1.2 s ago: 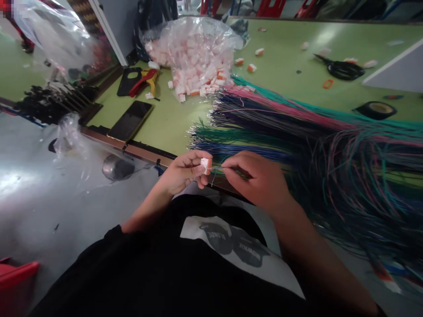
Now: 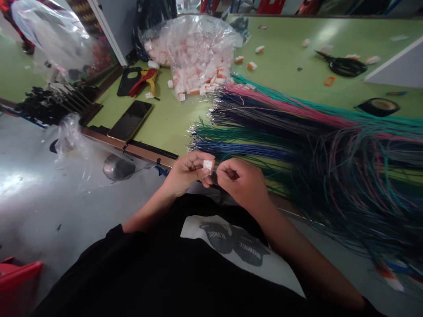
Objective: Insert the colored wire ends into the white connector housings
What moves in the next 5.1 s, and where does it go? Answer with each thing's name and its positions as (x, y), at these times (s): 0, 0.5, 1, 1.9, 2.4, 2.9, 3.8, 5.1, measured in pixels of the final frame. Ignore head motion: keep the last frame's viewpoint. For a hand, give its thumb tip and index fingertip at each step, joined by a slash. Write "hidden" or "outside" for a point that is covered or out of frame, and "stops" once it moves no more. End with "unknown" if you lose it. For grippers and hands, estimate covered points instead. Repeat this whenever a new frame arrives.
blue wire: (216, 171) (217, 175) (225, 175) hidden hidden hidden hidden hidden
dark green wire: hidden hidden (247, 135) (219, 162) (220, 168) (219, 168) (218, 169) (232, 179)
left hand: (213, 170)/(211, 162) (212, 172)/(210, 164) (213, 174)/(211, 168) (212, 167)/(211, 159) (214, 169)/(210, 164) (213, 169)/(210, 163) (216, 168)/(212, 160) (219, 174)/(219, 166)
right hand: (222, 172)/(222, 178) (224, 164)/(220, 169) (252, 136)/(246, 138) (223, 158)/(217, 161) (228, 169)/(223, 174) (229, 167)/(226, 176) (221, 169)/(218, 174) (245, 120)/(241, 123)

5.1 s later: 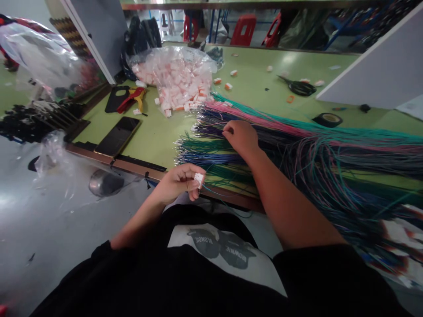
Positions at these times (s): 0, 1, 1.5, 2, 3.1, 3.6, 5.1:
white connector housing: (199, 180) (197, 166) (198, 166) (200, 169) (188, 160) (189, 160) (196, 163)
gray wire: (223, 131) (210, 167) (211, 168) (207, 169) hidden hidden hidden
black wire: hidden hidden hidden hidden (234, 127) (220, 148) (202, 162)
left hand: (203, 183)/(203, 176) (201, 169)/(200, 160) (202, 169)/(201, 160) (205, 173)/(202, 164) (193, 160)/(188, 152) (194, 161)/(192, 153) (199, 164)/(200, 159)
right hand: (225, 132)/(223, 135) (216, 165)/(213, 172) (217, 167)/(219, 174) (210, 171)/(211, 179) (236, 127)/(231, 129) (224, 148)/(221, 150) (206, 160)/(202, 167)

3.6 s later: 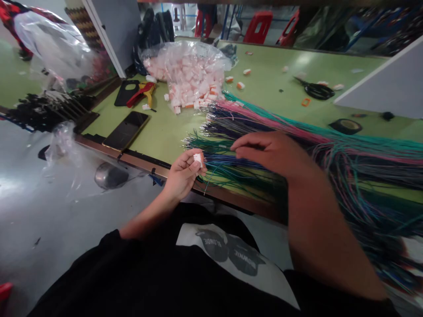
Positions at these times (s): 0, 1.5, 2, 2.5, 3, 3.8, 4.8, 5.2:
white connector housing: (198, 159) (205, 163) (205, 164) (208, 169) (208, 169) (208, 169) (207, 166) (206, 165)
black wire: (231, 149) (210, 163) (211, 164) hidden hidden hidden hidden hidden
dark purple wire: hidden hidden hidden hidden (257, 124) (271, 116) (267, 112) (225, 154)
left hand: (203, 161)/(201, 152) (208, 165)/(209, 159) (210, 166)/(209, 160) (212, 171)/(211, 162) (212, 172)/(212, 163) (212, 172)/(211, 163) (213, 169)/(212, 160) (210, 168)/(210, 157)
right hand: (235, 150)/(231, 151) (215, 161)/(210, 167) (214, 164)/(210, 172) (264, 126)/(258, 128) (260, 127)/(252, 127) (271, 121)/(270, 118) (272, 115)/(267, 113) (229, 154)/(227, 155)

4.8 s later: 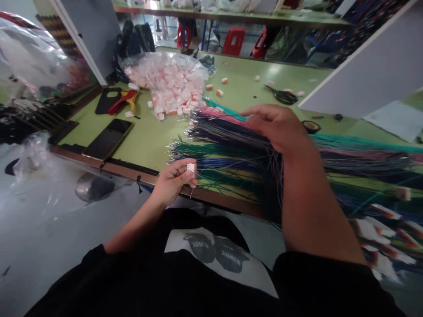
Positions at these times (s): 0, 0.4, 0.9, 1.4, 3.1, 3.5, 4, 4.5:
dark purple wire: (242, 116) (207, 156) (204, 165) (202, 167) hidden hidden hidden hidden
pink wire: hidden hidden hidden hidden (274, 123) (233, 135) (228, 163) (226, 166)
right hand: (246, 119)/(242, 118) (211, 157)/(209, 157) (210, 165)/(208, 170) (210, 167)/(207, 173) (267, 121)/(269, 125) (236, 141)/(231, 136) (213, 167)/(210, 170) (208, 169)/(208, 175)

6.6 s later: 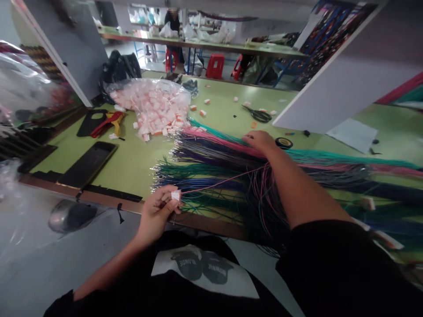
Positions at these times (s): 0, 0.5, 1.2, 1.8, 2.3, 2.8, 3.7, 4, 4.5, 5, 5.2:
white connector housing: (176, 195) (176, 195) (176, 193) (175, 193) (176, 194) (179, 194) (224, 137) (249, 146) (252, 150) (242, 140) (237, 138)
black tape roll: (284, 143) (284, 143) (284, 143) (284, 143) (284, 143) (284, 143) (284, 143) (284, 143) (284, 143) (278, 142) (269, 134)
teal wire: (246, 138) (229, 153) (187, 190) (191, 188) (186, 190) (187, 191) hidden hidden hidden hidden hidden
left hand: (181, 199)/(176, 192) (183, 196)/(178, 188) (182, 196)/(178, 187) (181, 196)/(177, 187) (182, 197)/(179, 188) (184, 198)/(180, 186) (232, 166)/(229, 174) (241, 170)/(232, 182) (237, 173)/(237, 172) (231, 158)/(231, 157) (226, 156)/(226, 154)

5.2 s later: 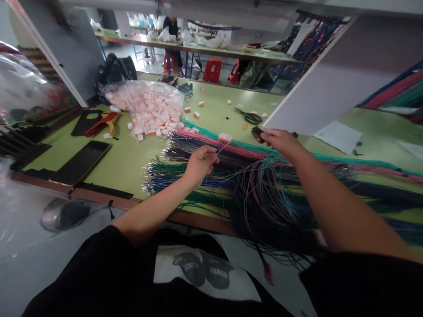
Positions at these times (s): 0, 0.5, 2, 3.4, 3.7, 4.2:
white connector housing: (225, 137) (225, 138) (231, 135) (226, 140) (211, 130) (214, 130)
black tape roll: (258, 135) (222, 158) (206, 146) (225, 161) hidden hidden
left hand: (215, 154)/(215, 153) (212, 159)/(217, 155) (228, 158)/(222, 154) (218, 154)/(218, 159) (214, 147)/(208, 157) (211, 147)/(214, 146)
right hand: (260, 137)/(257, 141) (227, 161)/(226, 168) (220, 158)/(216, 152) (224, 160)/(218, 156) (220, 153)/(216, 158) (238, 137)/(231, 134)

